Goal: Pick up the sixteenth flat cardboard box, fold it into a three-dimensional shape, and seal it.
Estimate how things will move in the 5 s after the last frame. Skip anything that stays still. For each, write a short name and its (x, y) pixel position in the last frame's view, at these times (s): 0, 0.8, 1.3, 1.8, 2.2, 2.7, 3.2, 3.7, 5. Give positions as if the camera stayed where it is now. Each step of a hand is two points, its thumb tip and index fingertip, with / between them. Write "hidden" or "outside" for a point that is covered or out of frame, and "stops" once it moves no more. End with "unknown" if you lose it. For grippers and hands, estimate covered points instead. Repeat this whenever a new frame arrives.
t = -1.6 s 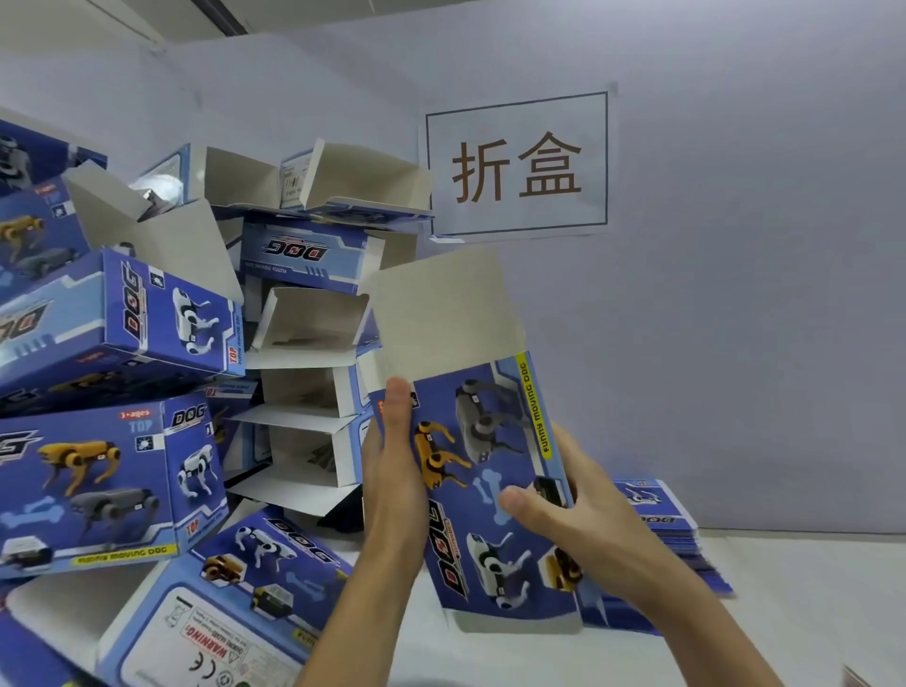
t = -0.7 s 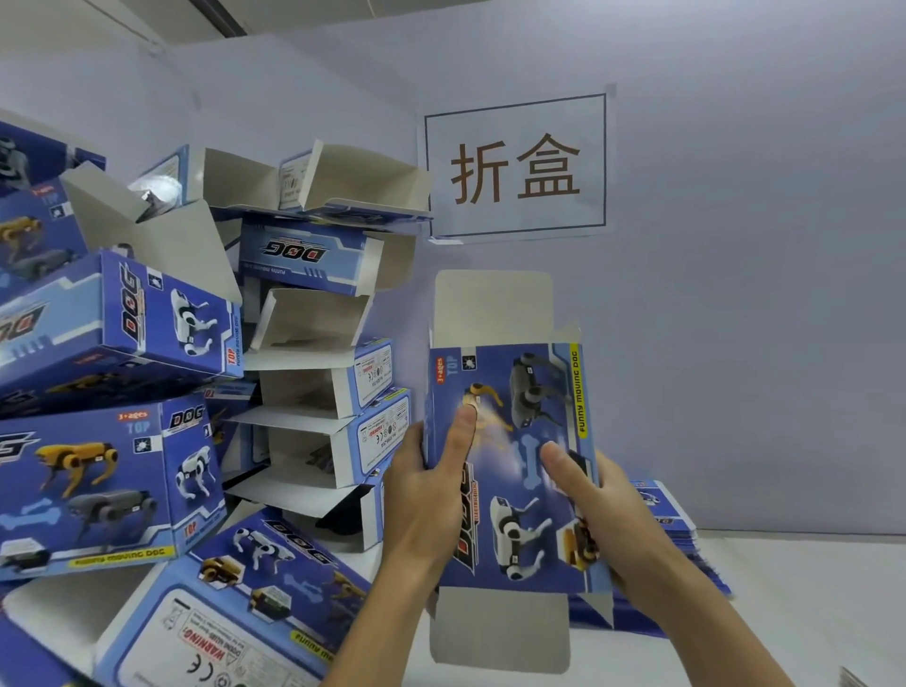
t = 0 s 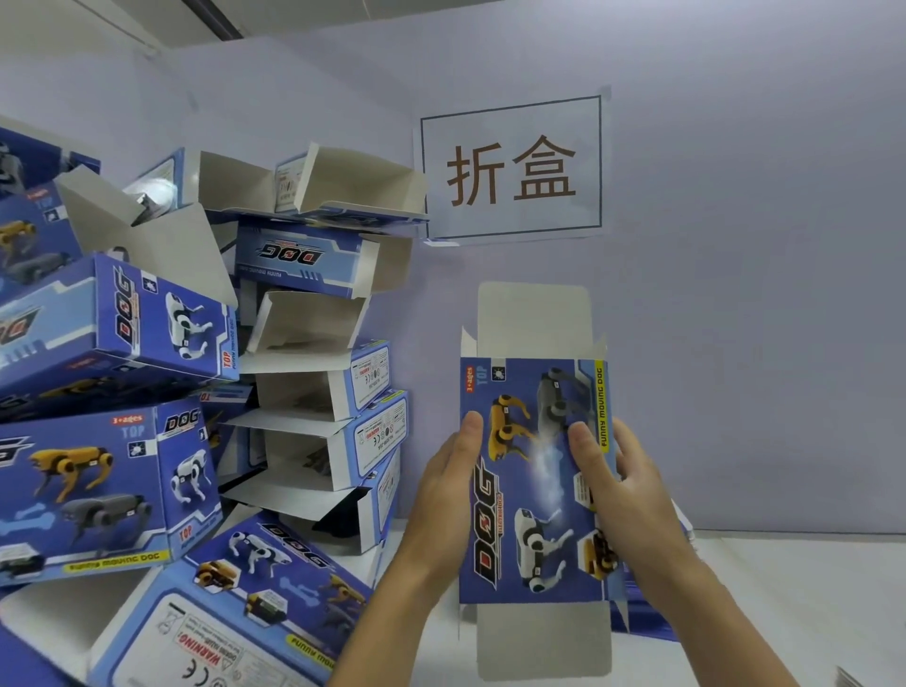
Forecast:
blue robot dog cardboard box: (535, 479) (541, 517) (532, 525) (524, 528) (524, 530) (516, 531) (524, 540) (518, 542) (537, 483)
left hand: (480, 418)/(517, 419) (460, 404)/(480, 392) (450, 420)/(463, 393) (458, 407)/(487, 394) (456, 407)/(493, 411) (449, 393)/(488, 410) (472, 426)/(486, 402) (455, 419)/(491, 399) (444, 402)/(465, 389)
right hand: (581, 433)/(571, 404) (594, 414)/(586, 399) (581, 428)/(565, 418) (567, 430)/(593, 388) (571, 427)/(554, 400) (585, 407)/(542, 417) (577, 436)/(565, 390) (570, 435)/(556, 389) (617, 408)/(619, 365)

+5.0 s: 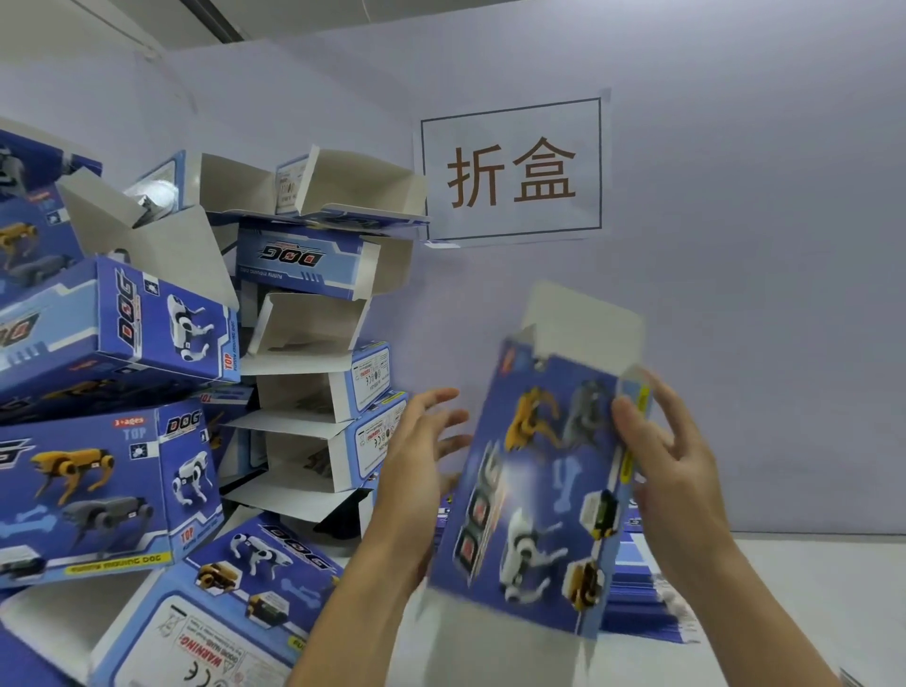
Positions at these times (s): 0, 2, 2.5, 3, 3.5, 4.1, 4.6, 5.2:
blue robot dog cardboard box: (538, 484) (493, 582) (491, 581) (509, 568) (534, 495) (511, 528) (498, 536) (502, 540)
right hand: (618, 409)/(620, 366) (546, 473)/(541, 448) (542, 471)/(541, 448) (501, 488)/(494, 456) (587, 408)/(607, 364) (547, 462)/(558, 388) (557, 423)/(535, 437) (558, 436)/(541, 418)

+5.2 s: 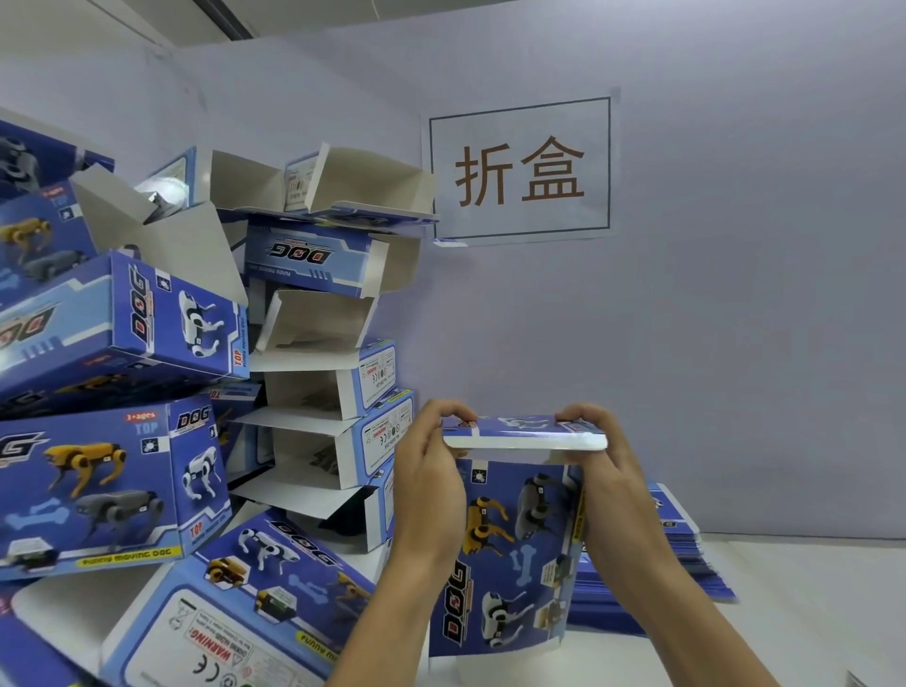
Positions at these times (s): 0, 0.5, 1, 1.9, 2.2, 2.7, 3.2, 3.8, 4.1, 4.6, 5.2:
left hand: (442, 418)/(477, 417) (495, 427)/(485, 420) (485, 422)/(484, 411) (487, 422)/(495, 419) (485, 422)/(492, 423) (488, 429)/(490, 422) (476, 418)/(486, 417) (468, 435)/(481, 437) (480, 424)/(482, 430) (476, 421)/(471, 433) (472, 416)/(467, 421)
right hand: (566, 435)/(549, 418) (556, 437)/(549, 412) (559, 438)/(550, 412) (557, 440)/(555, 424) (547, 441)/(554, 428) (560, 444)/(558, 427) (559, 445)/(554, 424) (558, 455)/(548, 433) (548, 442)/(548, 423) (555, 452)/(536, 416) (541, 451)/(539, 404)

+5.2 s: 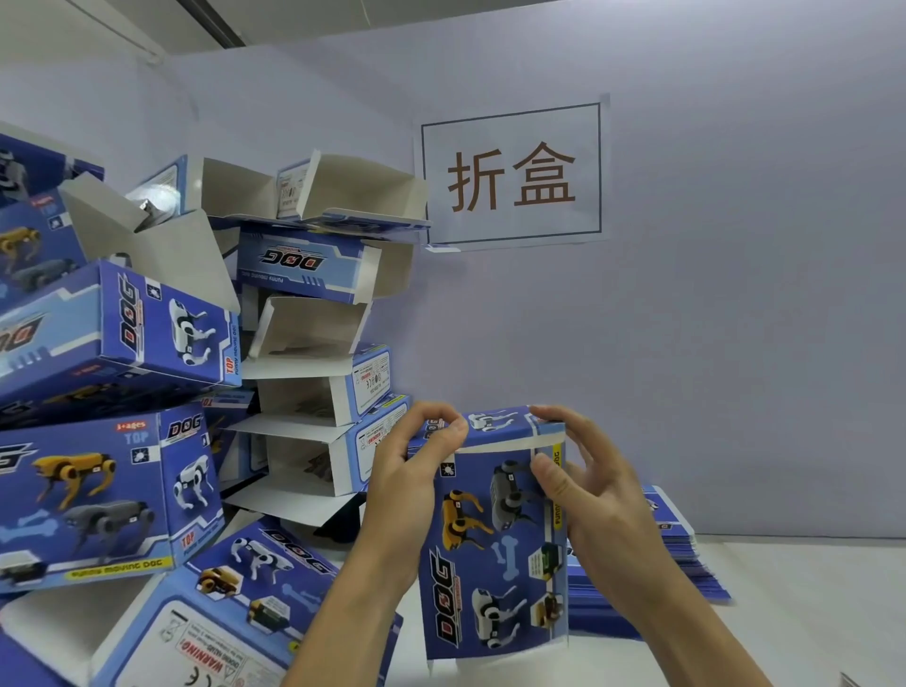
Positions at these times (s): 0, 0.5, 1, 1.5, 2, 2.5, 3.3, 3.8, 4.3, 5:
blue robot dog cardboard box: (494, 535) (503, 535) (504, 534) (496, 532) (448, 452) (470, 443) (528, 562) (515, 568) (503, 569) (515, 570)
left hand: (464, 422)/(460, 427) (467, 420)/(462, 424) (501, 452)/(477, 419) (478, 444)/(467, 422) (371, 415)/(366, 412) (385, 426)/(364, 437) (453, 425)/(467, 423) (454, 469)/(440, 435) (424, 471)/(426, 492) (434, 500)/(437, 515)
right hand: (534, 456)/(531, 409) (538, 455)/(533, 418) (544, 447)/(537, 408) (534, 444)/(537, 410) (524, 458)/(502, 500) (543, 471)/(546, 522) (527, 511)/(552, 441) (555, 491)/(543, 471) (534, 475)/(532, 478) (576, 505)/(574, 513)

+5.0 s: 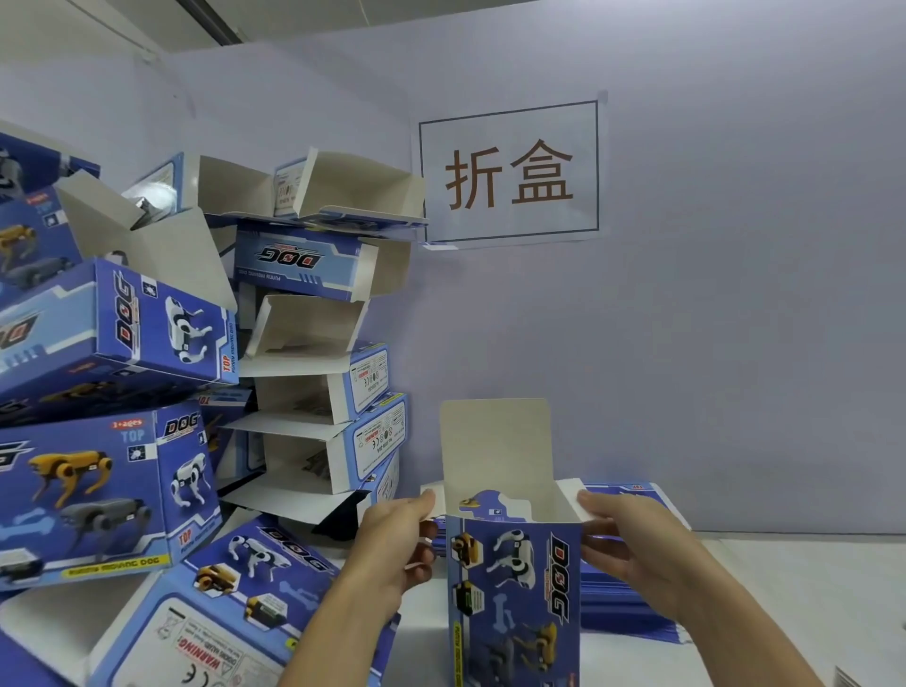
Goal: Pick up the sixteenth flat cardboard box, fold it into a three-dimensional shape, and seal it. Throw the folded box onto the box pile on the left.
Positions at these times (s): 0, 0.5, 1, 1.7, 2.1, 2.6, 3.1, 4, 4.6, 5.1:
blue robot dog cardboard box: (512, 567) (508, 569) (507, 569) (517, 578) (526, 587) (536, 584) (535, 593) (499, 572) (558, 477) (557, 468)
left hand: (432, 498)/(435, 512) (433, 478)/(441, 511) (432, 494)/(441, 511) (464, 453)/(468, 486) (457, 463)/(445, 508) (475, 456)/(483, 433) (493, 444)/(493, 413) (439, 428)/(433, 408) (537, 521)/(503, 408) (487, 449)/(489, 432)
right hand: (574, 502)/(571, 510) (564, 484)/(567, 532) (566, 500)/(558, 530) (542, 457)/(553, 513) (543, 468)/(557, 522) (560, 429)/(547, 417) (544, 441)/(536, 413) (537, 497)/(525, 461) (639, 450)/(627, 451) (729, 441)/(663, 442)

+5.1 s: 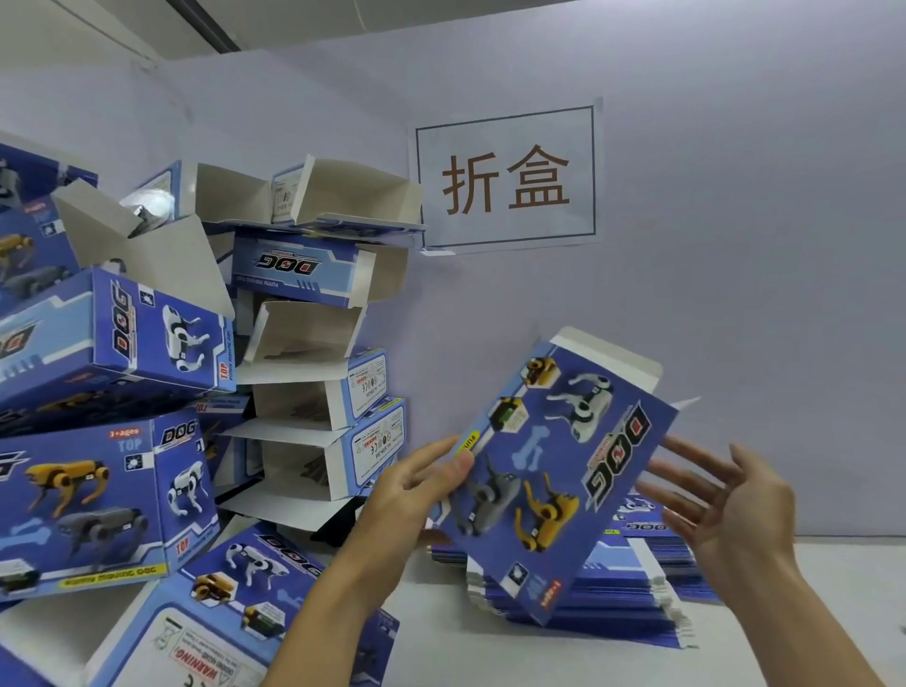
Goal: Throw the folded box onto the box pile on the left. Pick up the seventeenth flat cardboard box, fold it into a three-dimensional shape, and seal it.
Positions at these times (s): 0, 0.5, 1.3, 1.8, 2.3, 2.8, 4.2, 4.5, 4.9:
blue robot dog cardboard box: (555, 475) (524, 263) hidden hidden hidden hidden hidden hidden hidden
blue robot dog cardboard box: (612, 555) (612, 555) (612, 555) (552, 565) (547, 575) (541, 578) (521, 469) (515, 474) (540, 495)
left hand: (485, 455)/(486, 438) (447, 256)/(477, 281) (514, 422)/(512, 395) (508, 577)/(509, 558) (486, 581)/(496, 593) (479, 564)/(493, 573) (496, 456)/(455, 430) (549, 483)/(456, 400) (538, 490)/(490, 431)
right hand: (726, 445)/(660, 447) (638, 544)/(606, 549) (582, 570)/(572, 532) (552, 587)/(553, 543) (550, 577)/(551, 555) (536, 582)/(540, 552) (579, 456)/(578, 449) (569, 455)/(559, 439) (569, 453)/(565, 431)

